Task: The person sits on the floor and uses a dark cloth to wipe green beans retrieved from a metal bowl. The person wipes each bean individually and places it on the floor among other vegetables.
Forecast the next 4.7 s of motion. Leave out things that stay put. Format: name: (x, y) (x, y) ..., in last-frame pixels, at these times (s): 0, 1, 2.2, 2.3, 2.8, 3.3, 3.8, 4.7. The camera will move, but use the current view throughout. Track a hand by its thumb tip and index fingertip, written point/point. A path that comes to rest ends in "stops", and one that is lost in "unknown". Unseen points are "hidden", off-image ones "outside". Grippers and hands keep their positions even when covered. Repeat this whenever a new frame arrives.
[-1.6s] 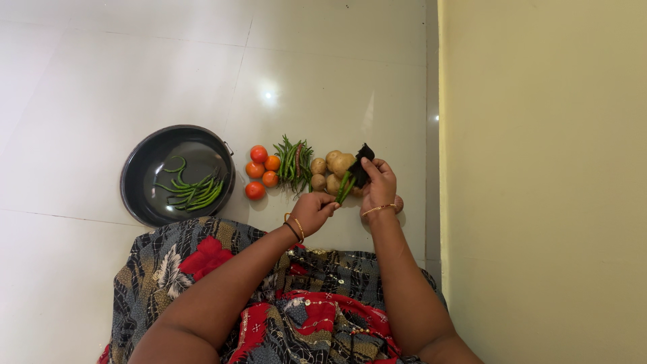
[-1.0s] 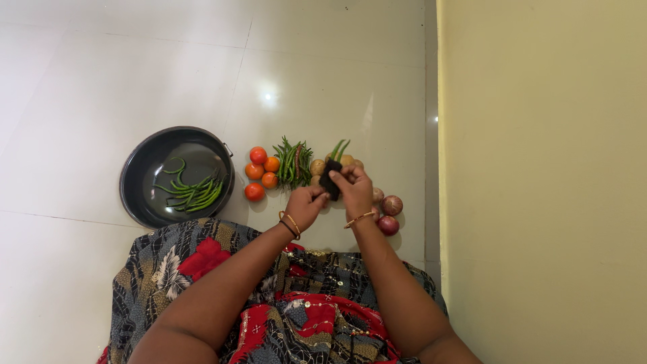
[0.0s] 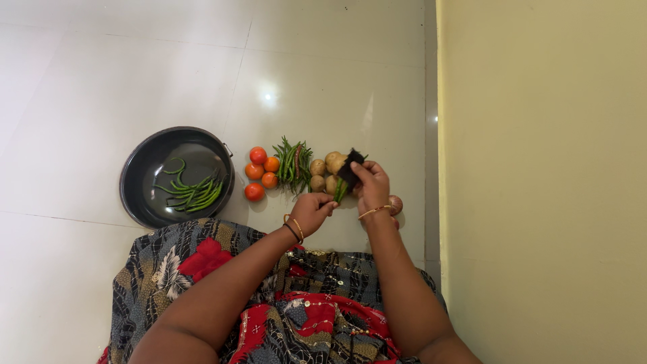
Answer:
small dark cloth: (350, 168) (325, 182) (350, 168) (345, 170) (324, 179) (351, 166) (344, 168) (322, 180)
pair of green beans: (342, 188) (332, 159) (341, 188) (339, 190) (329, 159) (342, 187) (339, 191) (327, 158)
left hand: (336, 204)/(335, 206) (320, 194)/(323, 199) (336, 207)/(332, 211) (334, 205)/(331, 209) (323, 195)/(325, 199) (335, 207)/(332, 210) (336, 205)/(334, 207) (321, 191)/(324, 193)
right hand: (356, 163)/(362, 165) (327, 177)/(336, 177) (356, 163)/(363, 165) (352, 165)/(358, 168) (329, 175)/(336, 176) (357, 162)/(362, 164) (350, 164)/(355, 166) (325, 176)/(334, 177)

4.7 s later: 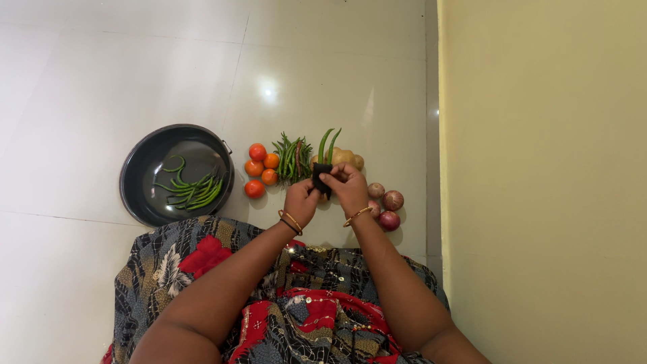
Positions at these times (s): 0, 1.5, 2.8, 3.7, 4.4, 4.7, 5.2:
small dark cloth: (320, 178) (342, 166) (336, 173) (322, 179) (355, 162) (336, 171) (324, 179)
pair of green beans: (326, 156) (337, 184) (343, 157) (327, 156) (343, 184) (342, 153) (328, 157)
left hand: (319, 189)/(322, 192) (333, 197)/(330, 195) (331, 198)/(325, 201) (319, 187)/(324, 187) (335, 199)/(329, 201) (330, 195)/(329, 196) (322, 190)/(323, 197)
right hand: (323, 175)/(333, 175) (350, 159)/(350, 160) (343, 167)/(350, 169) (326, 174)/(335, 175) (360, 157)/(366, 160) (341, 166)/(349, 167) (327, 175)/(336, 176)

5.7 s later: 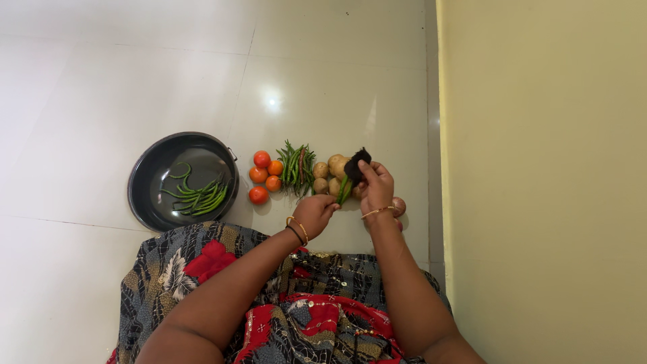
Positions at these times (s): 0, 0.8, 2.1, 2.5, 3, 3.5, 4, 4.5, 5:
small dark cloth: (356, 166) (321, 183) (319, 190) (324, 185) (321, 183) (322, 184) (321, 184) (322, 186) (341, 175)
pair of green beans: (345, 188) (326, 161) (328, 164) (336, 163) (328, 159) (326, 159) (323, 158) (324, 159) (336, 190)
left hand: (338, 206)/(334, 207) (319, 191)/(321, 196) (315, 190)/(322, 200) (322, 195)/(324, 192) (316, 193)/(321, 196) (320, 192)/(323, 197) (320, 187)/(324, 194) (320, 194)/(324, 197) (334, 200)/(333, 207)
right hand: (363, 161)/(366, 164) (326, 181)/(332, 181) (321, 186)/(332, 185) (326, 179)/(336, 181) (327, 177)/(330, 177) (327, 179)/(331, 179) (324, 181)/(328, 175) (325, 179)/(332, 179) (345, 167)/(351, 166)

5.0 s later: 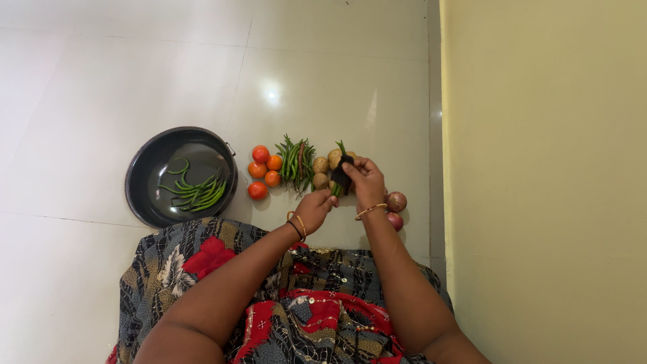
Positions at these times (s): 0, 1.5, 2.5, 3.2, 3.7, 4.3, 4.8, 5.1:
small dark cloth: (342, 173) (349, 170) (326, 184) (339, 177) (324, 186) (331, 181) (325, 185) (344, 173)
pair of green beans: (337, 188) (343, 187) (331, 161) (343, 156) (330, 162) (335, 159) (330, 161) (339, 190)
right hand: (346, 165)/(352, 165) (352, 163)/(359, 163) (329, 176)/(337, 178) (344, 169)/(351, 170) (329, 180)/(335, 180) (334, 176)/(340, 176) (331, 178)/(337, 179) (351, 164)/(356, 166)

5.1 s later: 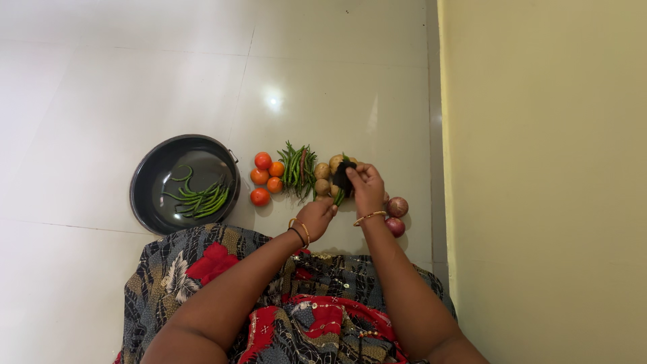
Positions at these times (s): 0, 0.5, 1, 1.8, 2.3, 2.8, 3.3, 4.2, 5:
small dark cloth: (344, 177) (326, 190) (336, 180) (319, 189) (345, 172) (328, 185) (330, 183) (337, 180) (326, 193)
pair of green beans: (340, 194) (329, 168) (340, 162) (327, 164) (335, 187) (337, 164) (338, 162) (347, 160) (336, 167)
left hand: (336, 207)/(328, 213) (325, 202)/(325, 205) (333, 203)/(328, 209) (316, 194)/(315, 195) (327, 200)/(321, 203) (322, 196)/(320, 198) stops
right hand: (351, 169)/(356, 170) (330, 185)/(335, 185) (342, 172)/(349, 174) (324, 187)/(330, 188) (353, 166)/(358, 166) (334, 178)/(339, 180) (337, 175)/(343, 176) (344, 172)/(351, 174) (331, 189)/(338, 190)

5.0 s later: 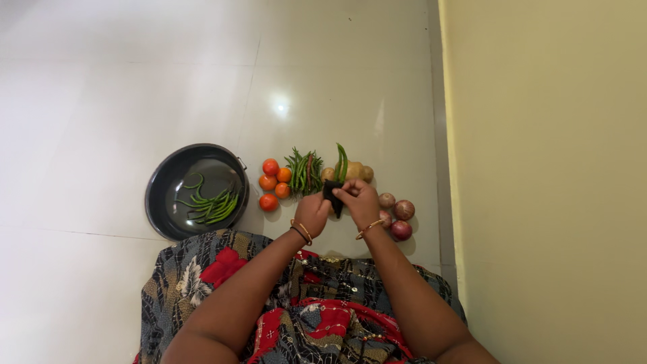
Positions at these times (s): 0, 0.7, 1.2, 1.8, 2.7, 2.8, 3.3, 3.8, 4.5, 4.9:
small dark cloth: (332, 195) (348, 179) (347, 182) (330, 198) (359, 177) (361, 178) (344, 181) (333, 184) (334, 185) (330, 190)
pair of green beans: (341, 170) (341, 196) (341, 201) (340, 176) (349, 203) (351, 204) (338, 178) (333, 162) (336, 166) (334, 171)
left hand: (327, 199)/(327, 204) (334, 207)/(332, 210) (333, 212)/(330, 215) (327, 211)/(324, 215) (338, 218)/(336, 219) (339, 221)/(336, 221) (327, 204)/(328, 211) (320, 199)/(324, 209) (324, 201)/(325, 207) (324, 200)/(324, 203)
right hand: (336, 191)/(343, 192) (356, 171)/(361, 173) (355, 173)/(356, 176) (335, 192)/(344, 193) (368, 169)/(370, 174) (370, 168)/(371, 173) (354, 175)/(354, 174) (338, 179)/(340, 174) (340, 182)/(342, 176) (331, 185)/(338, 181)

